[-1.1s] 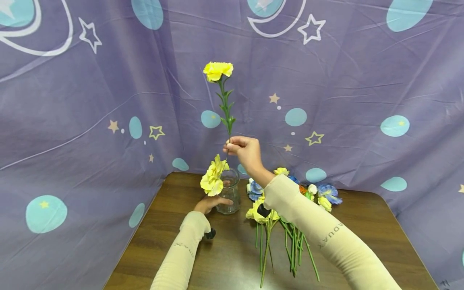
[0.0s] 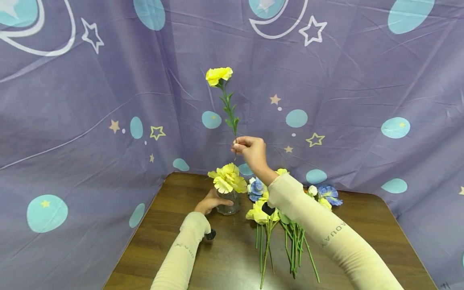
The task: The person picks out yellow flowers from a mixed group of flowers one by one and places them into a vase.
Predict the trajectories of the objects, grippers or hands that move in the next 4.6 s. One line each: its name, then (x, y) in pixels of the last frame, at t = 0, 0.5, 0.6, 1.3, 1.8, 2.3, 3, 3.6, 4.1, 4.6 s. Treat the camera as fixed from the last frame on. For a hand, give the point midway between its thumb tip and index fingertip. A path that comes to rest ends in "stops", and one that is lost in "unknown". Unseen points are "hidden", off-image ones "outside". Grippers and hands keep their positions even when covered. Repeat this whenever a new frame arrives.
yellow carnation with leafy stem: (227, 101) (228, 103) (229, 103) (240, 90) (248, 91) (249, 96) (241, 99) (239, 98) (232, 112) (235, 121)
right hand: (228, 143) (228, 144) (229, 144) (238, 135) (247, 134) (248, 137) (237, 141) (234, 141) (231, 150) (235, 156)

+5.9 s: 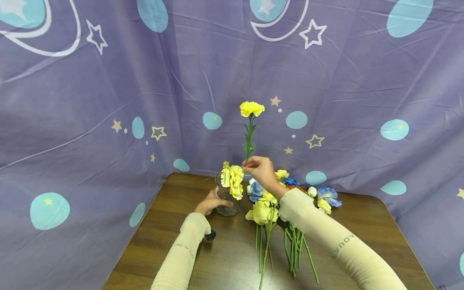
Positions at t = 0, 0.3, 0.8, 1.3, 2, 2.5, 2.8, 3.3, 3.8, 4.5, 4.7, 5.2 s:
yellow carnation with leafy stem: (250, 132) (251, 138) (250, 142) (243, 144) (242, 147) (245, 147) (246, 151) (253, 147) stops
right hand: (237, 168) (236, 171) (237, 174) (236, 174) (238, 176) (239, 179) (236, 182) (239, 179) (238, 169) (238, 172) (239, 172) (246, 170)

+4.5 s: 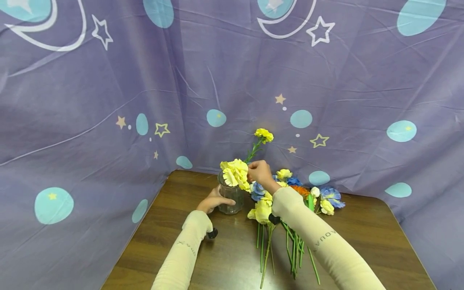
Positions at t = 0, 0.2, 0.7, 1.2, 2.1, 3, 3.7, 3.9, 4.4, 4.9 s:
right hand: (241, 171) (242, 171) (249, 169) (257, 174) (270, 206) (268, 215) (266, 222) stops

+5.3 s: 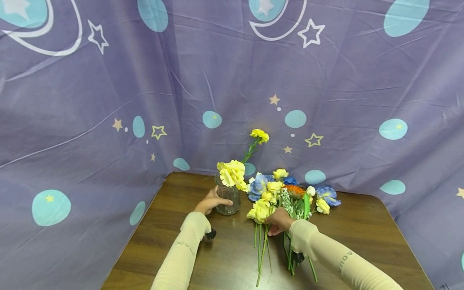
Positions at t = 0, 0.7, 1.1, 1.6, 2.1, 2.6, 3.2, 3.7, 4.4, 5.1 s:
branching spray of yellow blooms: (273, 197) (273, 197) (273, 198) (274, 198) (273, 198) (274, 197) (278, 196) (280, 194) (283, 191) (288, 184)
right hand: (261, 223) (265, 223) (263, 226) (262, 231) (264, 229) (267, 228) (268, 223) (268, 220) (268, 217) (272, 209)

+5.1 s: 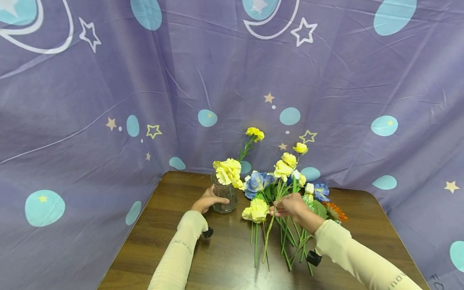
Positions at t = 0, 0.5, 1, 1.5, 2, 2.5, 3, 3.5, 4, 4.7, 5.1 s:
branching spray of yellow blooms: (283, 181) (287, 177) (294, 183) (293, 187) (297, 178) (302, 172) (299, 173) (310, 172) (310, 183) (308, 179) (314, 171)
right hand: (269, 206) (274, 200) (280, 207) (281, 211) (281, 204) (290, 195) (287, 200) (297, 197) (302, 203) (301, 202) (301, 199)

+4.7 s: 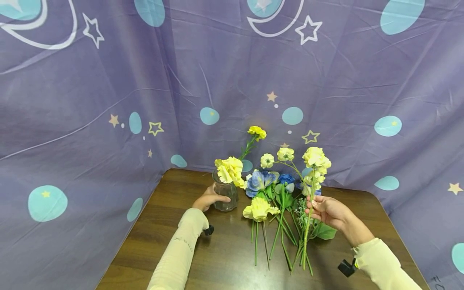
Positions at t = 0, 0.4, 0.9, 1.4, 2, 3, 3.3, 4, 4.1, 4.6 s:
branching spray of yellow blooms: (310, 179) (316, 171) (319, 161) (323, 151) (322, 131) (312, 105) (300, 98) (268, 104) (264, 106) (245, 109)
right hand: (303, 202) (303, 198) (304, 191) (309, 180) (312, 162) (289, 138) (276, 133) (251, 135) (248, 137) (229, 140)

